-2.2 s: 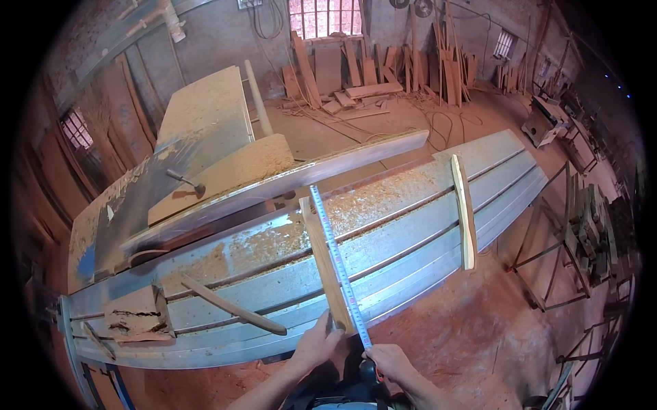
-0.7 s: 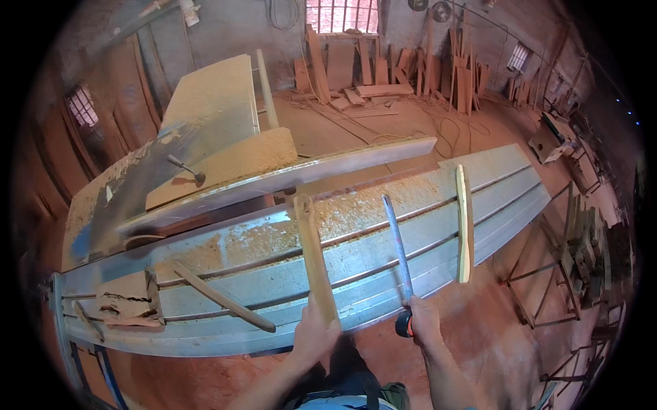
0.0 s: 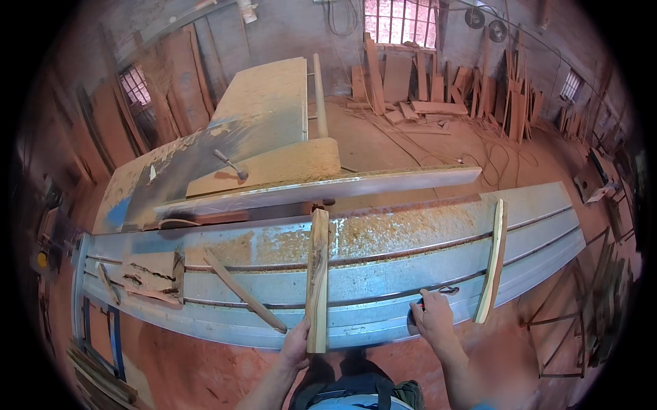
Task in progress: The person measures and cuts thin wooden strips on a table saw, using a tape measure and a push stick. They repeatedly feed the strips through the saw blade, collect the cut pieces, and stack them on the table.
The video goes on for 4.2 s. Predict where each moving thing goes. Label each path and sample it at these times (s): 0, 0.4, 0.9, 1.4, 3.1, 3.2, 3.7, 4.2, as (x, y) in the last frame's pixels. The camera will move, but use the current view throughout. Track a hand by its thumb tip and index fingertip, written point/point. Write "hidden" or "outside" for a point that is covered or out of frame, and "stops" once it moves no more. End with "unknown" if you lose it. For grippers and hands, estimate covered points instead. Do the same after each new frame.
long rough wooden strip: (318, 279) (348, 280) (381, 276) (203, 339) hidden hidden hidden hidden
short wood scrap: (108, 284) (108, 284) (108, 284) (108, 284) (105, 286) (107, 292) outside hidden
left hand: (308, 316)/(323, 320) (341, 336)/(343, 319) (364, 349)/(346, 323) (247, 383)/(242, 382) (133, 294)/(127, 298) (129, 298)/(132, 297) outside outside
right hand: (412, 308)/(423, 294) (361, 334)/(367, 320) (361, 336)/(364, 312) (287, 354)/(280, 339) (273, 386)/(283, 383) (259, 391)/(271, 390) (247, 366)/(250, 361) outside

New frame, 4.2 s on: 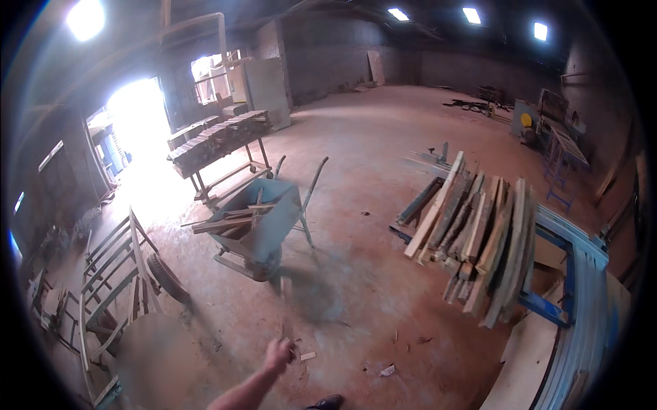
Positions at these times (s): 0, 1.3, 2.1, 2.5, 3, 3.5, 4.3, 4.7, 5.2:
cracked wooden slab: hidden hidden hidden hidden outside (548, 405) (548, 398) hidden hidden
left hand: (288, 339)/(292, 345) outside unknown

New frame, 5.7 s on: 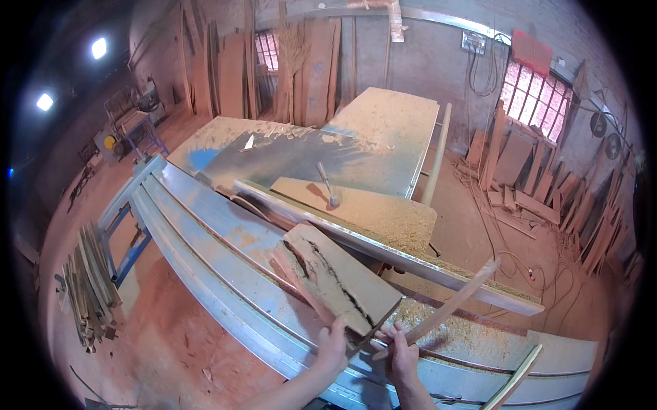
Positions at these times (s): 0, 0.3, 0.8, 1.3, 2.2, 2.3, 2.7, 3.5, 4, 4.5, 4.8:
cracked wooden slab: (335, 284) (348, 277) (344, 273) (314, 259) (301, 248) (301, 248) (300, 248) (289, 241) (284, 239) (280, 237) (277, 235)
wooden push stick: (443, 311) (440, 273) (431, 280) (404, 284) (401, 283) (401, 279) (402, 275) (389, 268) (382, 264) (376, 261) (372, 259)
left hand: (341, 316)/(345, 323) (364, 307)/(356, 317) (358, 304)/(322, 284) (327, 286)/(294, 267) (344, 296)/(312, 276) (343, 295)/(312, 276) (344, 294)/(315, 278) (331, 289)/(301, 269) (325, 285)/(294, 265) (320, 282)/(290, 261) (316, 279)/(286, 259)
right hand: (400, 328)/(392, 321) (402, 312)/(396, 314) (397, 328)/(393, 322) (366, 316)/(363, 307) (437, 319)/(439, 309) (439, 312)/(440, 303) (443, 304)/(442, 298) (431, 294)/(428, 285) (422, 290)/(421, 282) (415, 287)/(414, 278) (411, 285)/(411, 277)

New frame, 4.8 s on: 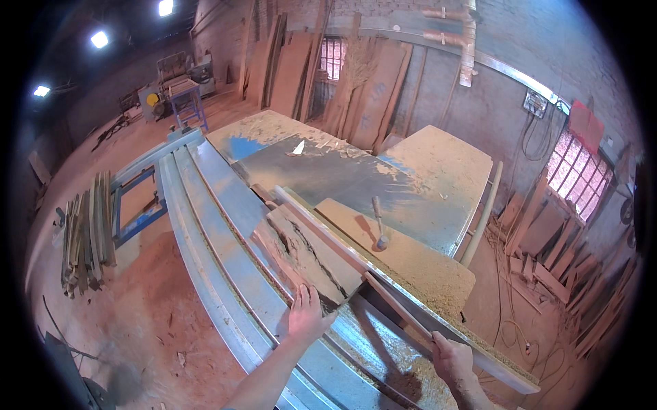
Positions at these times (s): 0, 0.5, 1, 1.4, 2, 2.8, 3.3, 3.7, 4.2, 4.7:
cracked wooden slab: (307, 258) (302, 252) (297, 247) (293, 244) (288, 240) (281, 233) (277, 227) (274, 225) (270, 220) (265, 214)
wooden push stick: (401, 312) (395, 305) (388, 297) (382, 294) (376, 287) (366, 278) (358, 272) (352, 266) (344, 260) (334, 252)
left hand: (335, 315)/(309, 286) (330, 308)/(304, 281) (324, 301)/(299, 274) (320, 297)/(295, 270) (315, 290)/(290, 264) (306, 281)/(283, 256) (300, 275)/(277, 249) (297, 271)/(274, 246) (291, 265)/(268, 240) (284, 257)/(263, 233)
right hand: (432, 346)/(434, 339) (425, 341)/(427, 332) (418, 334)/(421, 327) (411, 329)/(415, 323) (404, 321)/(408, 317) (393, 311)/(398, 309) (385, 303)/(390, 302) (378, 298)/(385, 298) (370, 290)/(377, 290) (359, 278)/(366, 279)

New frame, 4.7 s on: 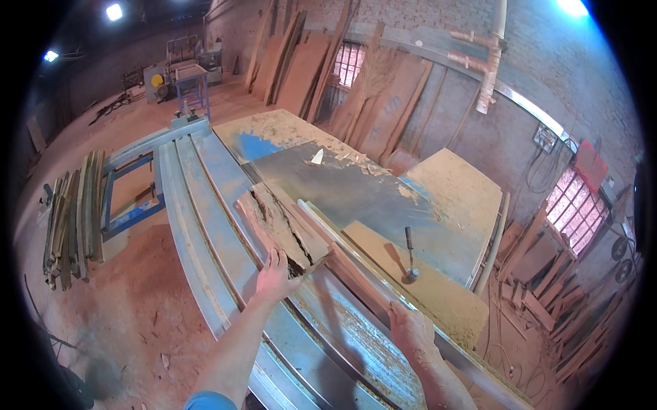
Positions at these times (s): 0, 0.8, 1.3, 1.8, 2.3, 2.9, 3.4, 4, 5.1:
cracked wooden slab: (283, 229) (255, 196) (246, 184) (234, 177) (216, 203) (195, 292) (199, 305) (199, 309) (206, 298)
wooden push stick: (363, 281) (295, 201) (267, 183) (231, 182) (226, 230) (252, 326) (306, 404) stops
smooth sawn wooden strip: hidden (269, 181) (260, 173) (250, 172) (234, 200) (228, 292) (229, 299) (265, 330) (274, 335)
left hand: (301, 278)/(279, 250) (270, 240)/(255, 215) (255, 224)/(243, 203) (220, 197)/(216, 202) (203, 228)/(203, 232) (196, 344)/(196, 335) (204, 356)/(202, 349) (184, 356)/(195, 352) (262, 361)/(283, 367)
right hand: (391, 311)/(395, 312) (346, 231)/(351, 237) (317, 219)/(322, 226) (268, 227)/(273, 233) (267, 301)/(273, 303) (289, 386)/(299, 371) (236, 347)/(240, 351) (300, 378)/(276, 377) (297, 385)/(265, 396)

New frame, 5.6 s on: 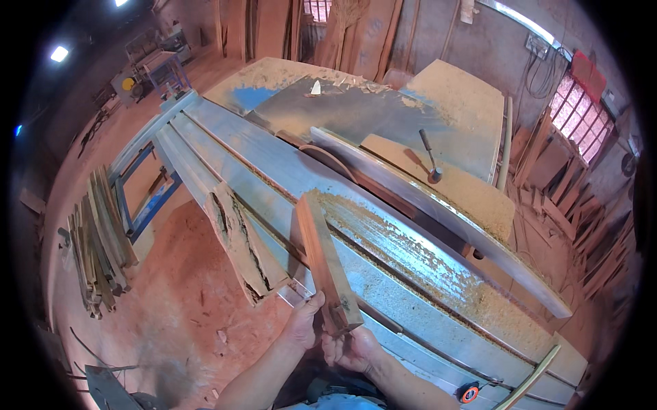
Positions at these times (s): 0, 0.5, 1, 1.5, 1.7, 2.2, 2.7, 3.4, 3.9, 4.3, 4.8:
wooden push stick: (372, 311) (372, 311) (372, 311) (372, 311) (372, 311) (372, 311) (345, 295) (339, 289) (358, 310) (430, 306) (418, 322)
smooth sawn wooden strip: (327, 264) (329, 265) (322, 266) (309, 277) (309, 280) (312, 282) (300, 286) (289, 287) (289, 291) (300, 287) (316, 285)
left hand: (320, 294)/(335, 293) (319, 289)/(338, 293) (304, 297)/(331, 301) (317, 304)/(320, 299) (323, 314)/(326, 308) (325, 316)/(328, 307) (286, 307)/(320, 306) (287, 310)/(317, 303) (286, 319)/(317, 313) (294, 313)/(329, 308) (302, 314)/(338, 313)
right hand: (342, 318)/(324, 327) (342, 324)/(334, 333) (335, 328)/(319, 333) (334, 330)/(330, 338) (340, 331)/(338, 341) (348, 330)/(345, 345) (385, 320)/(393, 310) (376, 314)/(378, 310) (389, 334)/(393, 335) (406, 362)/(414, 357) (428, 358)/(441, 343)

